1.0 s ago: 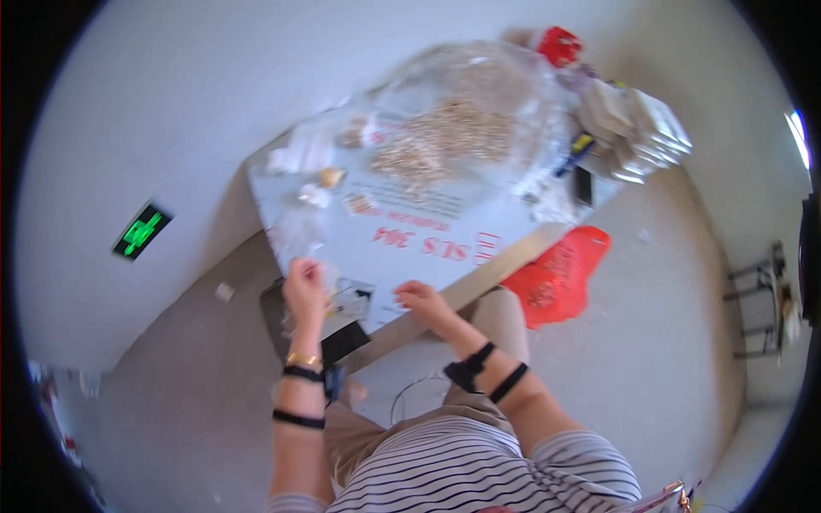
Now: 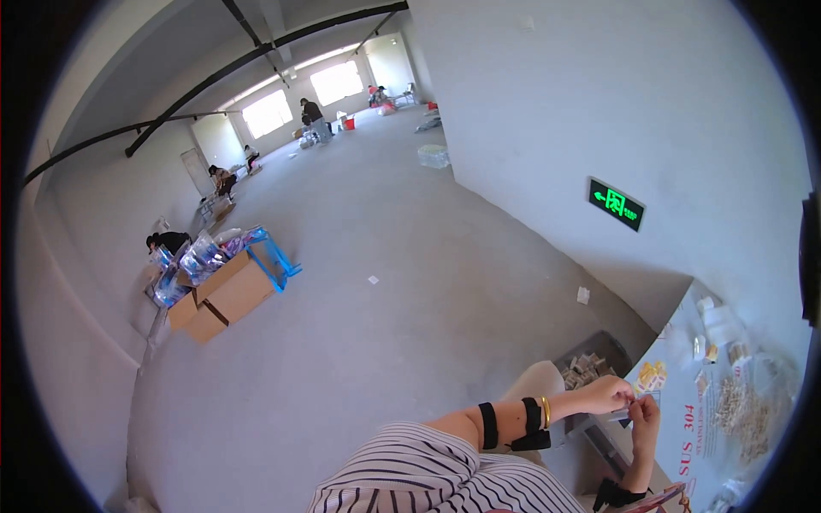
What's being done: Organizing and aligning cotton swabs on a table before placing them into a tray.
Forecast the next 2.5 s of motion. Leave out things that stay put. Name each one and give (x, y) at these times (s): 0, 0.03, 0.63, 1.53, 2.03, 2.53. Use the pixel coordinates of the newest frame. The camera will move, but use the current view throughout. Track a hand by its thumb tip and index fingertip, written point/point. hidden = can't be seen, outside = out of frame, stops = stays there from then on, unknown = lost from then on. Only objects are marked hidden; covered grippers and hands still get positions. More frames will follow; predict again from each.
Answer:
small clear plastic bag: (623, 410) (623, 409) (622, 402) (642, 405) (635, 414) (614, 431)
left hand: (622, 404)/(627, 400) (622, 403)/(626, 400) (629, 394)/(625, 398) (625, 401)/(638, 376) (619, 423)/(641, 378) (602, 446)/(631, 417)
right hand: (634, 403)/(634, 410) (633, 401)/(634, 409) (623, 400)/(622, 404) (650, 419)/(654, 423) (647, 431)/(644, 427) (611, 440)/(608, 433)

